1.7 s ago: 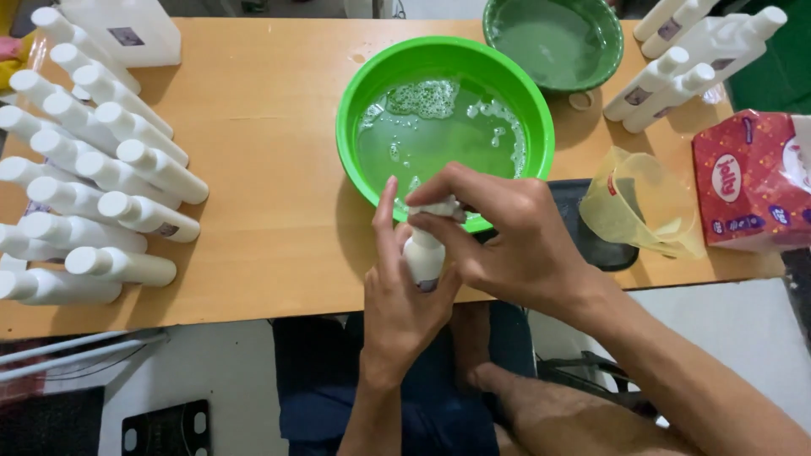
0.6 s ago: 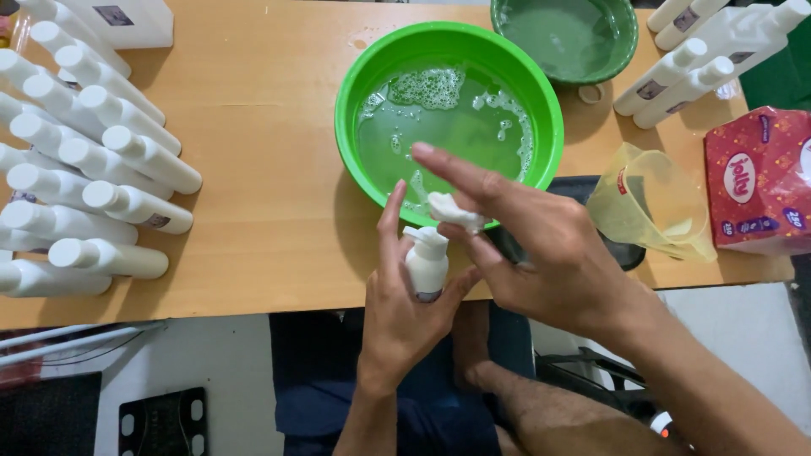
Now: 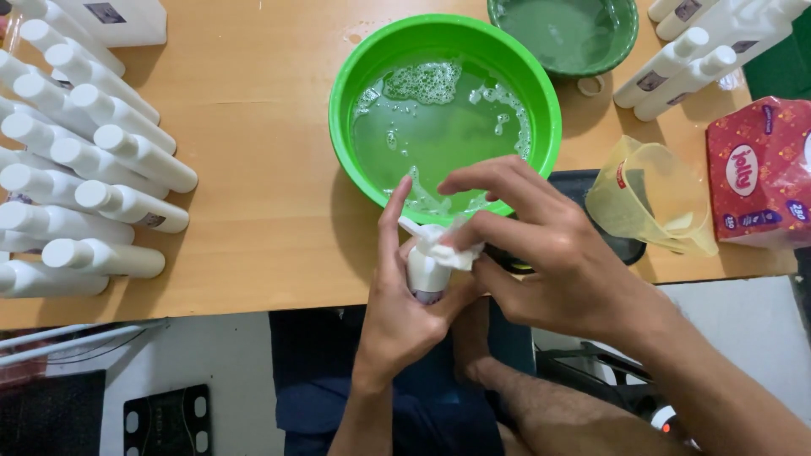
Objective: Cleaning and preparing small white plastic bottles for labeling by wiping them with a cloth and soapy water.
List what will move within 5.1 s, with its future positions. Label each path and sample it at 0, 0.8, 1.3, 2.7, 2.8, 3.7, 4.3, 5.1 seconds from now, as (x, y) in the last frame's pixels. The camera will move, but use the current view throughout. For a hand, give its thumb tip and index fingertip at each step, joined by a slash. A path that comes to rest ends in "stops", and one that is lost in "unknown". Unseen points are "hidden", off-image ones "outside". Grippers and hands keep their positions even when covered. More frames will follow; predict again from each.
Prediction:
small white flip-top bottle: (428, 269) (433, 305) (410, 326) (406, 313) (413, 315) (403, 304) (407, 303) (374, 295)
crumpled white tissue: (454, 250) (482, 225) (508, 193) (472, 266) (455, 297) (438, 266) (477, 255) (439, 332)
left hand: (484, 280)/(406, 180) (491, 340)/(437, 189) (441, 390)/(449, 206) (427, 368)/(422, 188) (440, 373)/(430, 188) (349, 295)/(399, 174) (342, 282)/(407, 175) (296, 267)/(389, 178)
right hand: (485, 239)/(462, 246) (488, 233)/(481, 222) (490, 196)/(519, 186) (455, 260)/(480, 257) (455, 292)/(451, 279) (438, 263)/(443, 261) (464, 243)/(469, 247) (429, 344)/(433, 339)

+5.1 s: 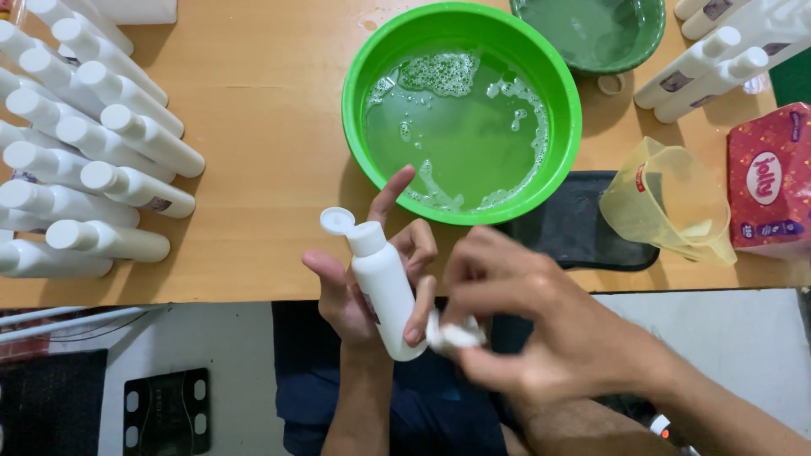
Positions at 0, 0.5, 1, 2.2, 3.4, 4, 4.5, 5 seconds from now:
small white flip-top bottle: (387, 291) (400, 305) (424, 317) (435, 311) (434, 307) (430, 306) (413, 299) (413, 302)
crumpled white tissue: (455, 333) (492, 237) (466, 282) (494, 287) (478, 272) (471, 287) (488, 259) (454, 276)
left hand: (309, 260)/(406, 171) (328, 275)/(427, 175) (377, 295)/(451, 180) (367, 281)/(423, 179) (386, 268)/(425, 181) (377, 269)/(427, 185) (349, 253)/(409, 184) (347, 261)/(400, 181)
right hand: (444, 346)/(449, 340) (482, 235)/(488, 230) (461, 280)/(440, 268) (484, 276)/(494, 279) (454, 287)/(444, 281) (470, 267)/(466, 275) (472, 260)/(481, 252) (450, 301)/(435, 289)

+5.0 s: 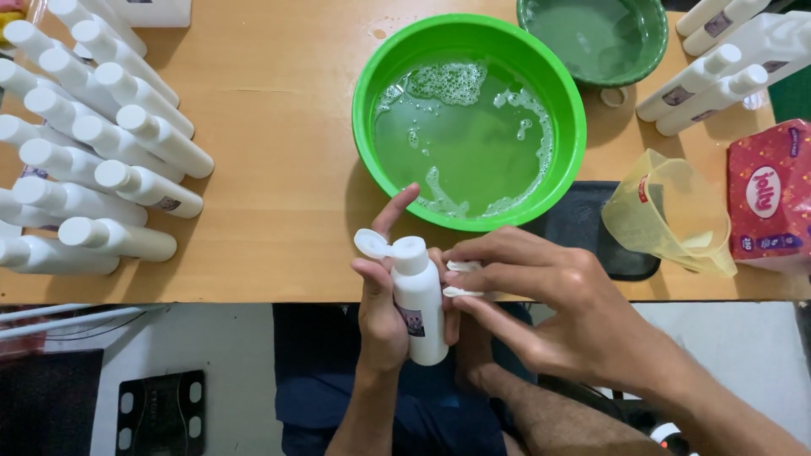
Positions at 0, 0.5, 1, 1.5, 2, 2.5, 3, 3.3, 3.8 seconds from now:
small white flip-top bottle: (419, 304) (434, 305) (435, 301) (432, 300) (440, 301) (434, 300) (420, 298) (404, 279) (442, 290)
crumpled white tissue: (461, 279) hidden hidden hidden (443, 270) (457, 268) (477, 247) (478, 252) (451, 260)
left hand: (357, 263)/(408, 186) (381, 255)/(435, 189) (377, 254)/(429, 187) (373, 256)/(418, 189) (380, 275)/(422, 189) (371, 261)/(433, 191) (432, 271)/(431, 191) (383, 237)/(377, 186) (404, 254)/(430, 176)
right hand: (457, 304)/(442, 292) (450, 276)/(433, 262) (476, 275)/(450, 249) (460, 288)/(428, 250) (451, 274)/(431, 241) (457, 276)/(442, 244) (483, 252)/(475, 218) (486, 255)/(474, 228) (461, 266)/(446, 232)

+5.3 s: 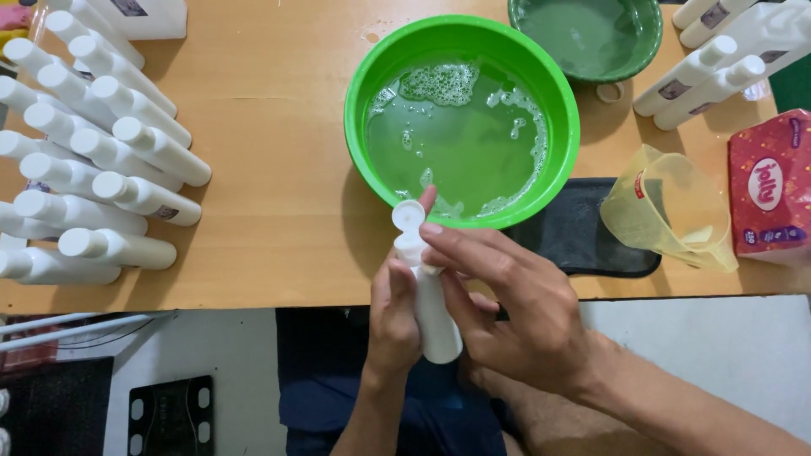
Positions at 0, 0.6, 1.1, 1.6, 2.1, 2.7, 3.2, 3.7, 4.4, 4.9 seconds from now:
small white flip-top bottle: (431, 307) (422, 298) (393, 287) (381, 284) (390, 293) (415, 283) (430, 300) (442, 305) (436, 305) (436, 304)
crumpled white tissue: (431, 267) (431, 272) (423, 273) (415, 273) (407, 274) (435, 267) (463, 259) (460, 293) (474, 288) (465, 283)
left hand: (396, 265)/(430, 194) (393, 260)/(413, 189) (343, 262)/(362, 180) (333, 261)/(347, 182) (333, 263)/(357, 188) (400, 297)/(436, 253) (368, 327)/(440, 212) (439, 350)/(461, 244) (415, 343)/(443, 227) (428, 349)/(453, 239)
right hand: (439, 274)/(437, 241) (449, 268)/(431, 256) (431, 303)/(407, 295) (419, 309)/(404, 307) (418, 297)/(405, 292) (447, 289)/(419, 278) (474, 255)/(459, 249) (475, 285)/(443, 284) (480, 284)/(468, 285) (474, 277)/(453, 269)

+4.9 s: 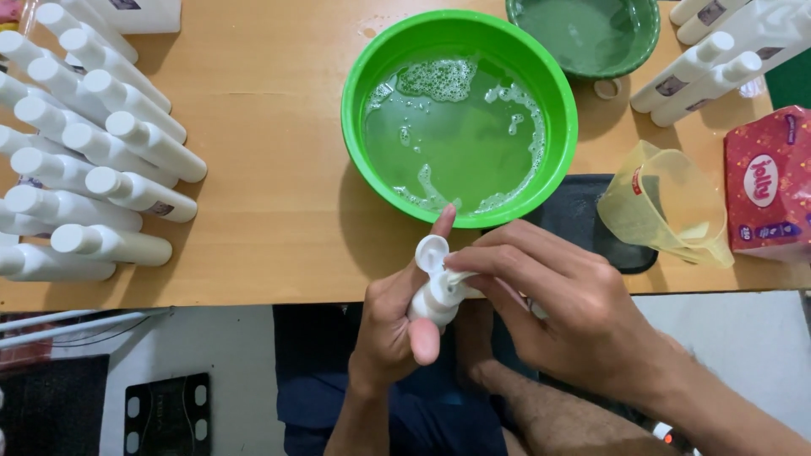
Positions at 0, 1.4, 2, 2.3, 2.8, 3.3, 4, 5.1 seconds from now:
small white flip-top bottle: (435, 303) (434, 292) (445, 314) (449, 317) (452, 310) (455, 311) (464, 311) (439, 308)
crumpled white tissue: (464, 282) (489, 276) (473, 280) (462, 286) (477, 267) (466, 265) (489, 262) (497, 259)
left hand: (426, 348)/(452, 238) (424, 330)/(437, 212) (426, 355)/(465, 237) (443, 354)/(473, 246) (444, 355)/(469, 235) (458, 343)/(476, 259) (477, 358)/(483, 248) (430, 352)/(457, 238)
right hand: (473, 276)/(452, 268) (493, 272)/(485, 279) (479, 283)/(464, 274) (464, 292)/(465, 282) (472, 272)/(480, 268) (474, 295)/(462, 282) (494, 269)/(520, 287) (519, 272)/(504, 264)

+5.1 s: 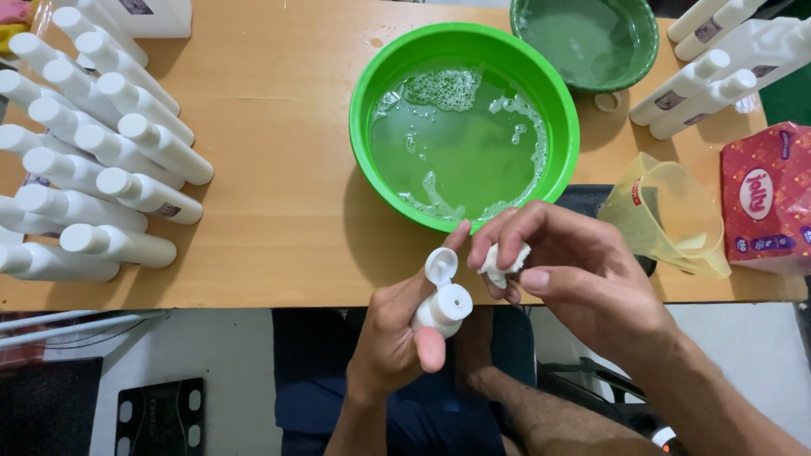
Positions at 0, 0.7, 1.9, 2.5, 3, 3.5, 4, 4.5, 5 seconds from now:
small white flip-top bottle: (442, 312) (441, 312) (456, 316) (446, 307) (404, 290) (310, 238) (311, 213) (321, 214) (311, 270)
crumpled white tissue: (502, 263) (496, 268) hidden (466, 264) (687, 111) (571, 115) (451, 162) (359, 197) (359, 197)
left hand: (435, 355)/(460, 243) (434, 356)/(464, 245) (477, 369)/(471, 246) (458, 356)/(467, 242) (411, 315)/(429, 279) (334, 242)/(246, 192) (343, 218)/(266, 199) (349, 223)/(280, 204) (330, 287)/(314, 232)
right hand: (523, 276)/(508, 269) (485, 287)/(484, 252) (482, 279)/(461, 277) (475, 266)/(479, 275) (668, 110)/(669, 88) (573, 108)/(581, 113) (407, 258)/(385, 249) (347, 249)/(356, 226) (323, 251)/(356, 246)

